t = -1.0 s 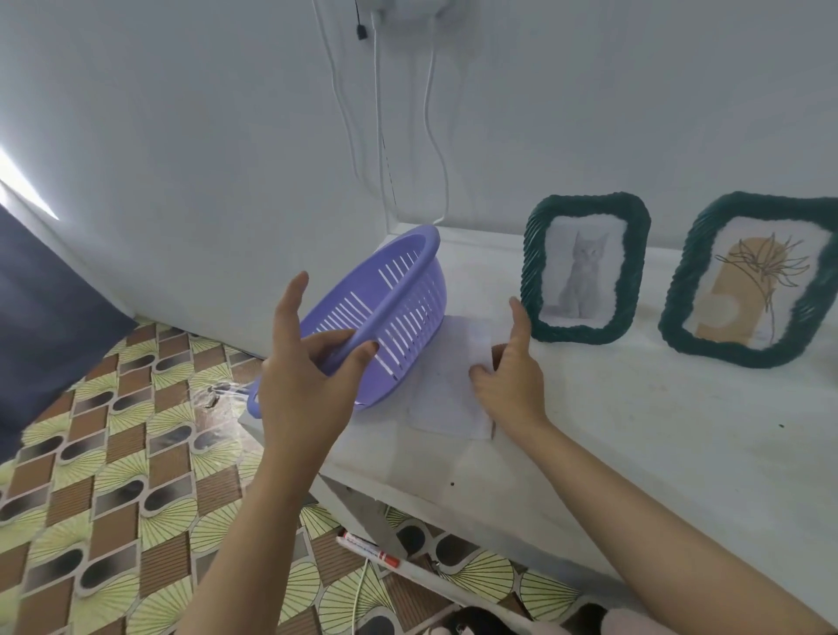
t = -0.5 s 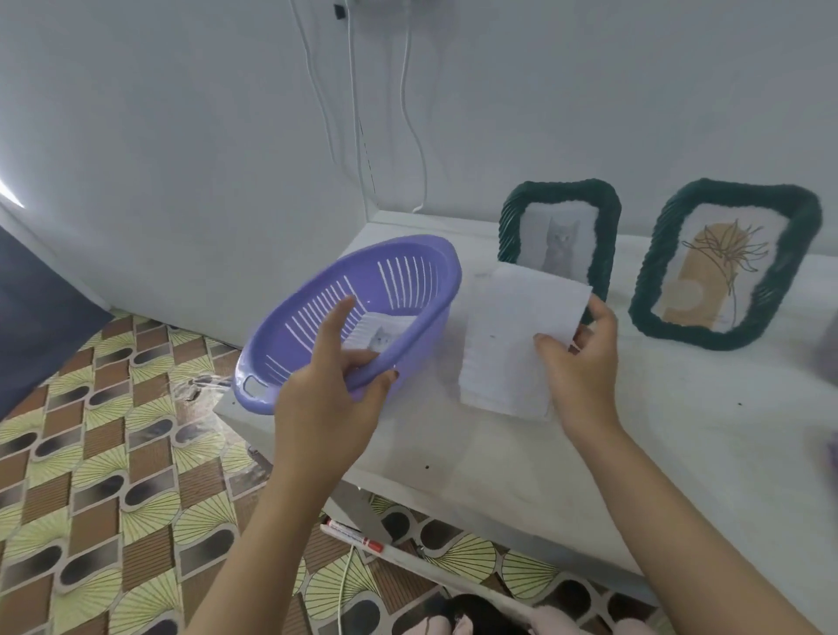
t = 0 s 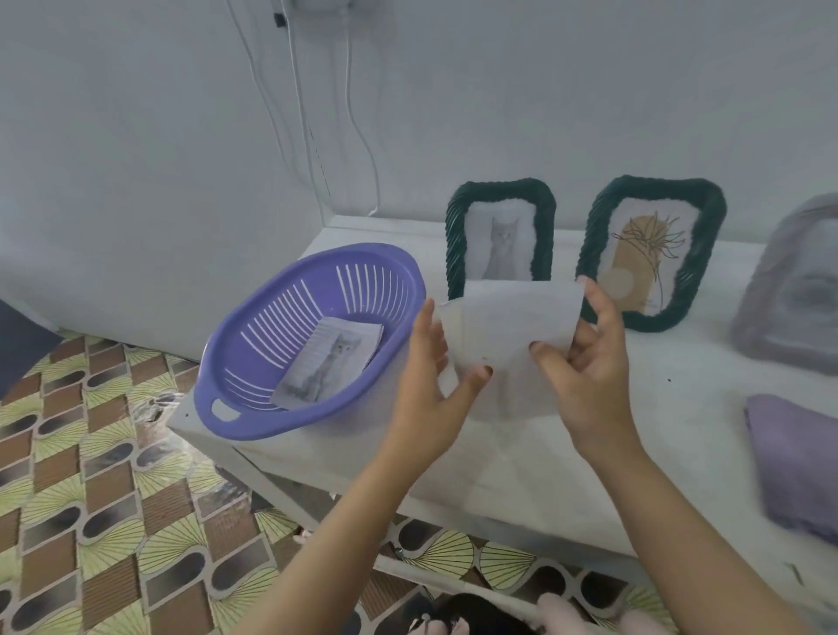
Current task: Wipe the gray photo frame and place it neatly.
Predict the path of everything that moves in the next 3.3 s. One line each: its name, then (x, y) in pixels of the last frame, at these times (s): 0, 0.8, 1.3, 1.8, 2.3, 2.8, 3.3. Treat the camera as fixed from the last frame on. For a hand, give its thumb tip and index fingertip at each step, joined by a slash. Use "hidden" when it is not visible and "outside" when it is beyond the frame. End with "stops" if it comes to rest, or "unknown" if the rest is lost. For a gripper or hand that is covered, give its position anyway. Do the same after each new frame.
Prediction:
purple plastic basket: (312, 340) (312, 340) (312, 340) (312, 340) (312, 340) (297, 335) (321, 314)
stack of gray cat photos: (511, 347) (527, 337) (387, 212) (300, 288) (311, 357) (307, 332) (307, 332)
left hand: (488, 367)/(432, 294) (483, 358)/(479, 284) (423, 281)/(359, 191) (279, 299)/(297, 285) (286, 348)/(300, 354) (247, 319)/(261, 296) (255, 314)/(266, 286)
right hand: (537, 343)/(580, 280) (568, 358)/(595, 309) (435, 227)/(487, 136) (379, 269)/(366, 237) (375, 317)/(362, 324) (404, 318)/(404, 290) (416, 291)/(412, 274)

